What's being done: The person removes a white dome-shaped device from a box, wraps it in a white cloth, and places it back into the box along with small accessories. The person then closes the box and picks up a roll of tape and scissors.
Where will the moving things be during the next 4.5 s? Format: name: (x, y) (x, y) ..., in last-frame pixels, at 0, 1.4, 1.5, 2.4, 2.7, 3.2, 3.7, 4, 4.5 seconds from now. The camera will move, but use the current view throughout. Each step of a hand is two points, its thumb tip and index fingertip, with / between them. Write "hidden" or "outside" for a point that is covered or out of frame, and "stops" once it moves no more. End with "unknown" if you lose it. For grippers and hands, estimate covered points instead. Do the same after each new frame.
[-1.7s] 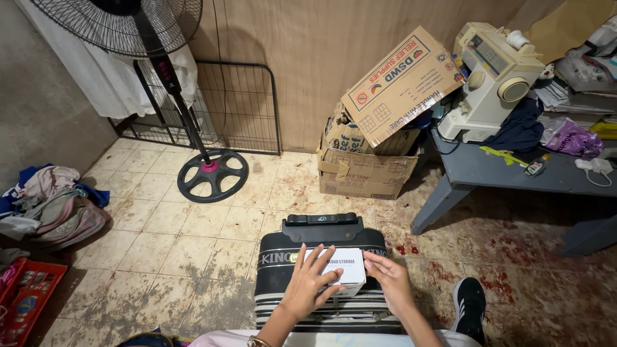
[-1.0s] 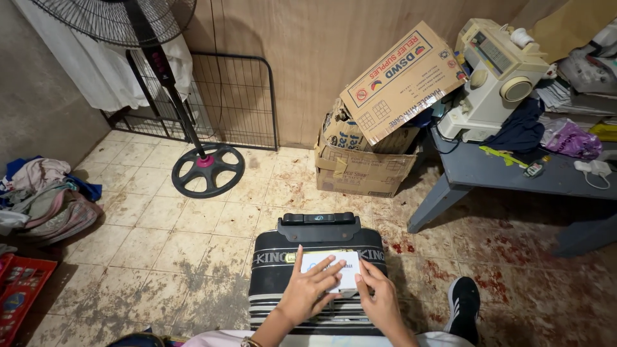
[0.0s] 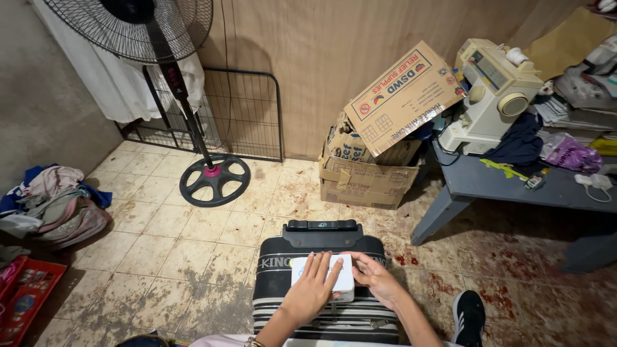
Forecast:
left hand: (339, 293)/(338, 258) (325, 294)/(330, 268) (326, 294)/(331, 269) (324, 286)/(327, 275) (325, 286)/(325, 275) (324, 257)/(317, 256) (323, 252)/(316, 258) (320, 252)/(315, 261) (326, 297)/(311, 250)
right hand: (349, 270)/(343, 255) (334, 294)/(333, 275) (333, 295)/(332, 275) (331, 283)/(331, 277) (331, 282)/(330, 278) (331, 259)/(333, 254) (326, 307)/(330, 250) (328, 314)/(327, 253) (335, 303)/(329, 254)

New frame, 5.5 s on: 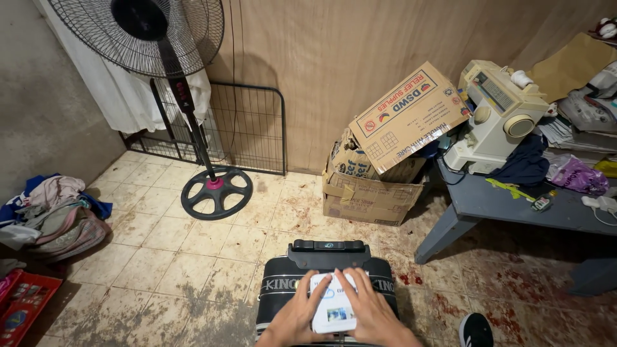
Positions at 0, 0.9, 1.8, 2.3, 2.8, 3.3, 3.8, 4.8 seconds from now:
left hand: (327, 339)/(325, 277) (332, 320)/(319, 276) (333, 322)/(310, 271) outside/(274, 303) outside outside outside outside
right hand: (346, 329)/(339, 271) (341, 319)/(344, 274) (342, 320)/(350, 270) (321, 341)/(328, 293) outside outside outside outside

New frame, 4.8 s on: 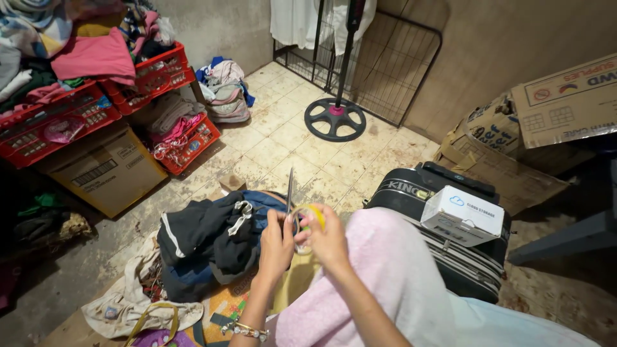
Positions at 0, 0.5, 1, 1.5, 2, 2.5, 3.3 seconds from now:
black-handled scissors: (289, 205) (369, 178) (476, 194) (496, 190) (517, 190) stops
yellow tape roll: (308, 227) (401, 182) (498, 201) (510, 194) (531, 190) stops
left hand: (289, 217)/(285, 219) (381, 167)/(385, 172) (486, 179)/(495, 189) (516, 195)/(523, 184) (542, 193)/(548, 185) (541, 192)/(545, 190) (542, 195)/(543, 206)
right hand: (310, 217)/(309, 208) (425, 162)/(413, 163) (524, 187)/(517, 206) (524, 188)/(518, 175) (549, 206)/(537, 190) (544, 208)/(536, 192) (546, 208)/(539, 195)

